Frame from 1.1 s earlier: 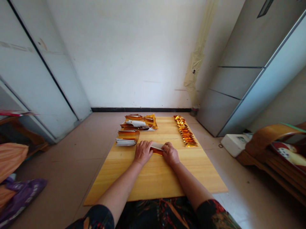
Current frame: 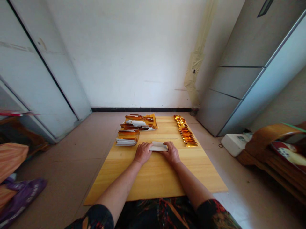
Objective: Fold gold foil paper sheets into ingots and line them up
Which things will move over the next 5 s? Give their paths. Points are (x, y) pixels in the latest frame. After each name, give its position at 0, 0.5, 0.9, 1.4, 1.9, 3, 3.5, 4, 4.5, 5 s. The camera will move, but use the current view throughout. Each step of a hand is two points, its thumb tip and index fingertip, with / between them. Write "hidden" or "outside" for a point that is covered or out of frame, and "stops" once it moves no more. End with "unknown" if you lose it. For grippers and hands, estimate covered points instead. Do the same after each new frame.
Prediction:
left hand: (150, 150)/(153, 146) (151, 150)/(151, 150) (151, 149)/(149, 149) (154, 155)/(155, 153) (154, 152)/(155, 153) (153, 149)/(153, 151) (151, 147)/(151, 151) (151, 148)/(150, 150) (150, 148)/(149, 149) (149, 148)/(150, 147)
right hand: (163, 150)/(162, 146) (166, 148)/(165, 145) (160, 154)/(159, 155) (161, 152)/(161, 156) (161, 152)/(160, 154) (162, 148)/(162, 151) (162, 147)/(164, 149) stops

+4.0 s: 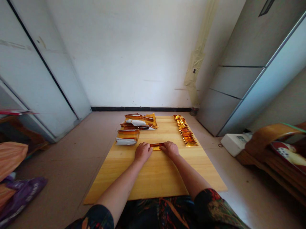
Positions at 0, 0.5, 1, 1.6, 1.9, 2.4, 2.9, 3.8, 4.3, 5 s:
left hand: (151, 147)/(149, 150) (150, 148)/(149, 148) (149, 147)/(149, 146) (153, 150)/(154, 154) (152, 153)/(155, 153) (152, 153)/(155, 153) (151, 154)/(155, 152) (152, 153)/(155, 153) (151, 148)/(150, 149) (148, 147)/(148, 148)
right hand: (161, 147)/(164, 147) (161, 147)/(164, 147) (162, 147)/(164, 147) (161, 147)/(160, 149) (163, 147)/(161, 148) (159, 149)/(162, 147) (165, 149)/(163, 147) (160, 146)/(157, 145) (156, 149)/(157, 147) (162, 149)/(161, 147)

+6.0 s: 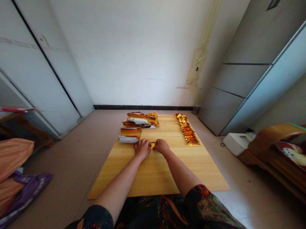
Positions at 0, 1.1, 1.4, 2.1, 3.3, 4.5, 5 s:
gold foil paper sheet with white backing: (153, 144) (156, 144) (156, 144) (155, 143) (156, 147) (158, 151) (160, 151)
left hand: (149, 148)/(150, 146) (149, 148)/(150, 145) (150, 149)/(151, 145) (148, 147)/(151, 148) (148, 150)/(153, 148) (155, 151)/(154, 151) (156, 152)/(156, 152)
right hand: (154, 149)/(155, 147) (164, 144)/(162, 142) (164, 143)/(161, 137) (162, 142)/(161, 143) (162, 153)/(160, 152) (162, 149)/(161, 149) (161, 148)/(162, 144)

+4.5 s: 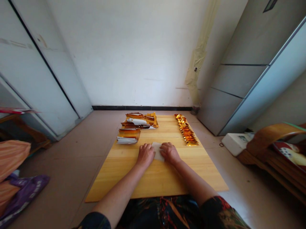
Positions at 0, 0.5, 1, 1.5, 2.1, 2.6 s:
right hand: (161, 150)/(160, 150) (160, 149)/(162, 145) (161, 147)/(159, 145) (162, 149)/(158, 147) (157, 155)/(155, 153) (160, 156)/(159, 156)

